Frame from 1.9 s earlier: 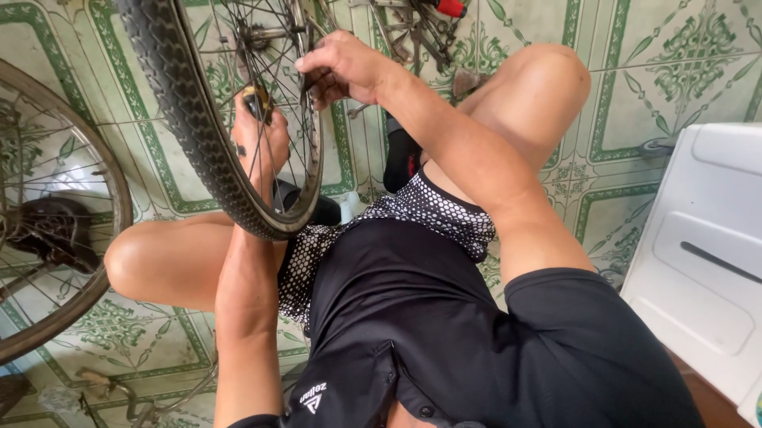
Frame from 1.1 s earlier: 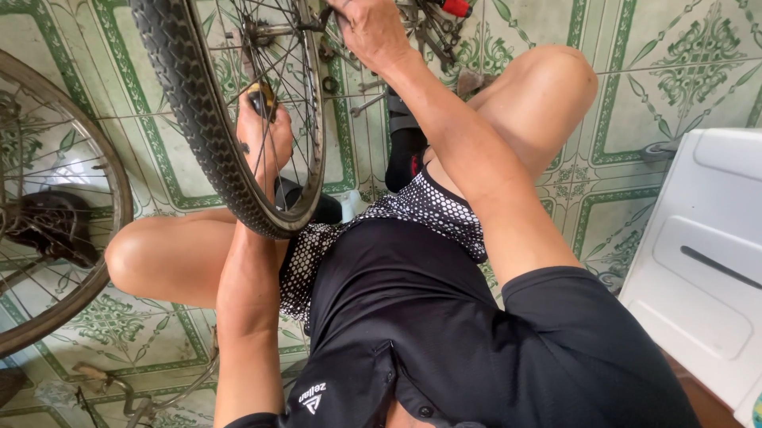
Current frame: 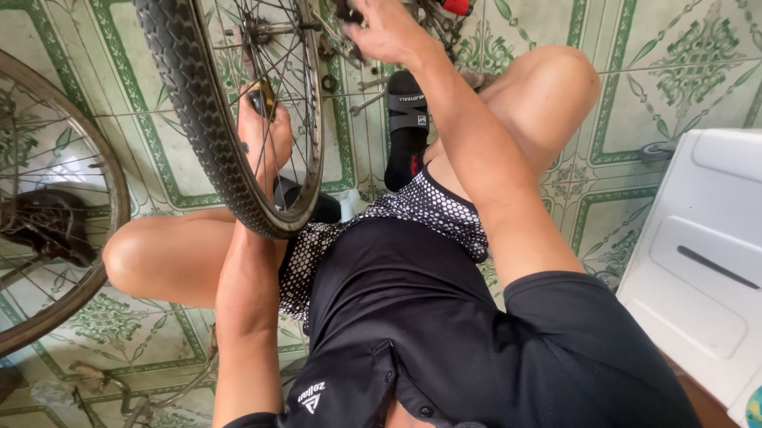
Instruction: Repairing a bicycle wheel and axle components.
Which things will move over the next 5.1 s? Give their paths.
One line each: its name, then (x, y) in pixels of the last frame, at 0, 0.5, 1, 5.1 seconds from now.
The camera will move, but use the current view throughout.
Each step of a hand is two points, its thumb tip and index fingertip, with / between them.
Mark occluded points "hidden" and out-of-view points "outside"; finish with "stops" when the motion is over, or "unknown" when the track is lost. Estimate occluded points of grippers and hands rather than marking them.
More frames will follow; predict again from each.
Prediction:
bicycle wheel with dark knobby tire: (248, 50) (249, 47) (247, 45) (238, 66)
flat black spanner: (346, 12) (333, 39) (331, 44) hidden
right hand: (346, 26)/(349, 4) (334, 53)/(348, 46) (330, 62)/(339, 62) unknown

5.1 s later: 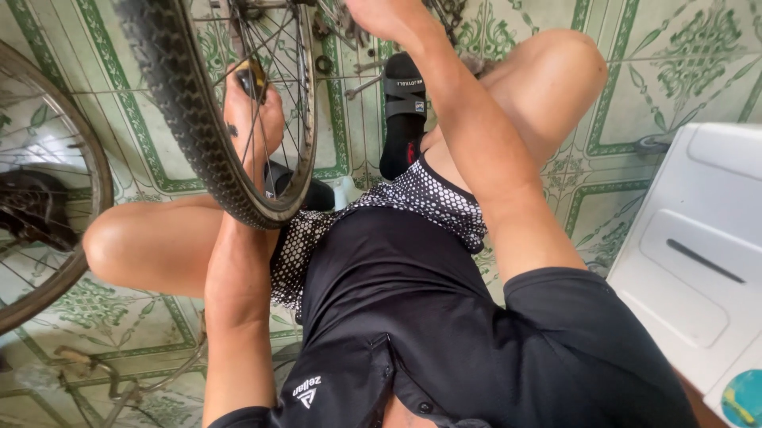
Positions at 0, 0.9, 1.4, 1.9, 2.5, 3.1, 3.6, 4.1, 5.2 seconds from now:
bicycle wheel with dark knobby tire: (232, 36) (253, 53) (244, 49) (250, 40) (253, 34) (243, 30) (245, 29) (250, 30) (263, 33)
yellow and black handled wrench: (249, 76) (254, 73) (257, 72) (267, 76) (268, 76) (251, 73) (252, 72) (260, 73) hidden
flat black spanner: hidden (324, 25) (335, 28) (333, 8) (329, 32) (354, 19) (344, 30) (338, 28) outside
left hand: (268, 86)/(250, 67) (284, 96)/(276, 92) (275, 87)/(271, 97) (285, 89)/(275, 98) (283, 89)/(272, 95) (270, 84)/(248, 66) (271, 85)/(245, 72) (277, 87)/(260, 87) (275, 96)/(270, 90)

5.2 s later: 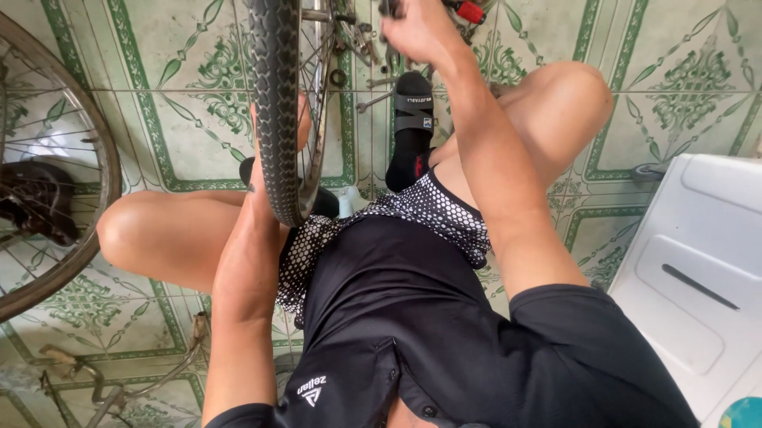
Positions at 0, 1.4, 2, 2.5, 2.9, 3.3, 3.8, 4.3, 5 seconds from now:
bicycle wheel with dark knobby tire: (286, 42) (278, 39) (274, 35) (272, 11) (277, 21) (255, 23) (258, 16) (258, 12) (260, 20)
yellow and black handled wrench: hidden (282, 78) (277, 77) (272, 75) (267, 73) (263, 72) (270, 79) stops
flat black spanner: (388, 7) hidden (351, 55) (353, 42) (376, 14) (360, 13) (343, 1) (341, 26) (338, 4)
left hand: (293, 100)/(288, 94) (300, 90)/(276, 67) (296, 90)/(276, 70) (293, 84)/(289, 80) (285, 99)/(283, 93) (279, 84)/(265, 79) (287, 91)/(268, 70) stops

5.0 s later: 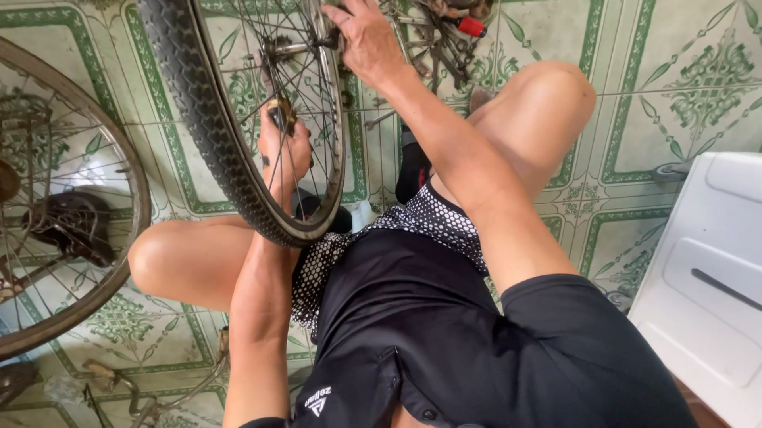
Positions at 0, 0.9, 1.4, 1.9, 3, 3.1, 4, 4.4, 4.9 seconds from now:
bicycle wheel with dark knobby tire: (264, 59) (265, 59) (264, 52) (258, 55) (268, 62) (266, 62) (277, 65) (314, 29) (311, 9)
yellow and black handled wrench: (280, 111) (280, 112) (279, 110) (279, 111) (280, 111) (283, 111) (288, 92) (290, 85) (284, 94)
flat black spanner: (333, 38) (330, 44) (334, 78) (336, 52) (364, 44) (358, 56) (331, 75) (348, 68) hidden
left hand: (298, 121)/(280, 103) (298, 121)/(282, 104) (299, 120)/(279, 101) (295, 118)/(281, 104) (297, 116)/(281, 107) (296, 115)/(284, 110) (290, 120)/(275, 103) (289, 108)/(301, 103) (308, 121)/(286, 104)
right hand: (354, 32)/(328, 10) (345, 57)/(335, 30) (326, 78)/(330, 81) (340, 64)/(340, 46) (361, 59)/(366, 52) (357, 70)/(359, 56) (327, 78)/(327, 86) (346, 75)/(346, 78) (346, 64)/(348, 60)

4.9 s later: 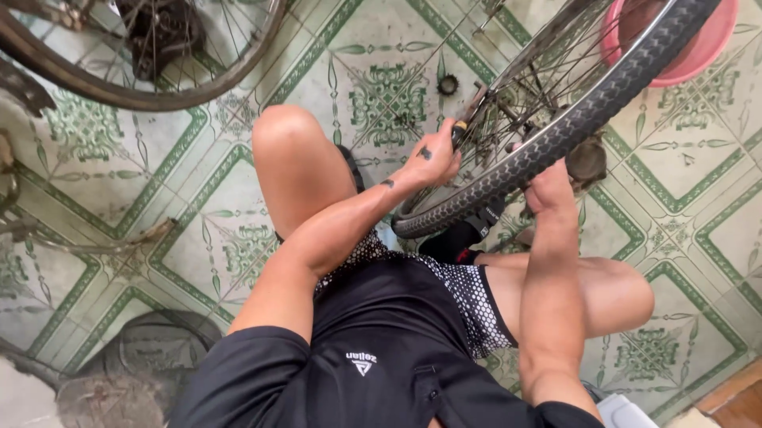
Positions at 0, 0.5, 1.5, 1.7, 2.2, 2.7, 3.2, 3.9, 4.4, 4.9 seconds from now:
bicycle wheel with dark knobby tire: (542, 101) (534, 108) (475, 94) (479, 93) (477, 95) (474, 91) (481, 91) stops
yellow and black handled wrench: (463, 124) (468, 129) (447, 126) (451, 122) (449, 126) (449, 128) (453, 127) stops
flat black spanner: hidden hidden (525, 148) (530, 141) (532, 125) (514, 135) (517, 152) (524, 125) (520, 151) (521, 151)
left hand: (458, 153)/(455, 130) (462, 156)/(461, 128) (446, 142)/(447, 130) (453, 139)/(454, 126) (451, 143)/(453, 122) (451, 143)/(454, 125) (456, 144)/(458, 124) (451, 145)/(450, 124) (452, 142)/(454, 123) (459, 142)/(457, 123)
right hand: (523, 148)/(527, 147) (525, 138)/(530, 147) (519, 153)/(526, 143) (526, 146)/(532, 132) (539, 132)/(544, 108) (505, 142)/(511, 132) (516, 139)/(505, 149) (523, 134)/(525, 130) (507, 155)/(503, 153) (509, 159)/(514, 147)

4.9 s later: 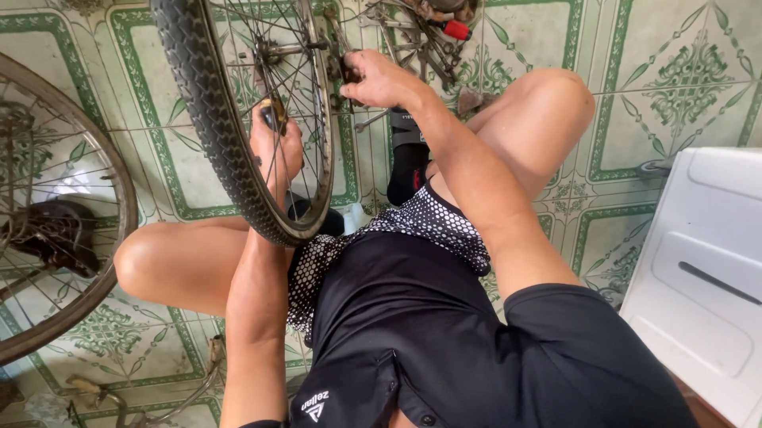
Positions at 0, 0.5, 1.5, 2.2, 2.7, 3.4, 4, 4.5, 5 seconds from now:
bicycle wheel with dark knobby tire: (262, 62) (260, 63) (317, 58) (271, 20) (275, 17) (289, 6) (304, 1) (298, 14) (316, 13)
yellow and black handled wrench: (273, 111) (271, 108) (285, 110) (275, 97) (290, 89) (289, 89) (291, 94) (283, 87) (282, 89)
flat black spanner: (348, 71) (331, 79) (373, 62) outside outside outside outside outside outside
left hand: (289, 120)/(273, 106) (286, 121)/(269, 104) (278, 110)/(285, 107) (297, 119)/(272, 102) (307, 119)/(290, 103) (302, 112)/(287, 97) (307, 121)/(283, 101) (300, 115)/(280, 96) (298, 115)/(271, 93)
right hand: (343, 89)/(340, 72) (325, 71)/(321, 86) (367, 55)/(372, 52) outside outside outside outside outside outside

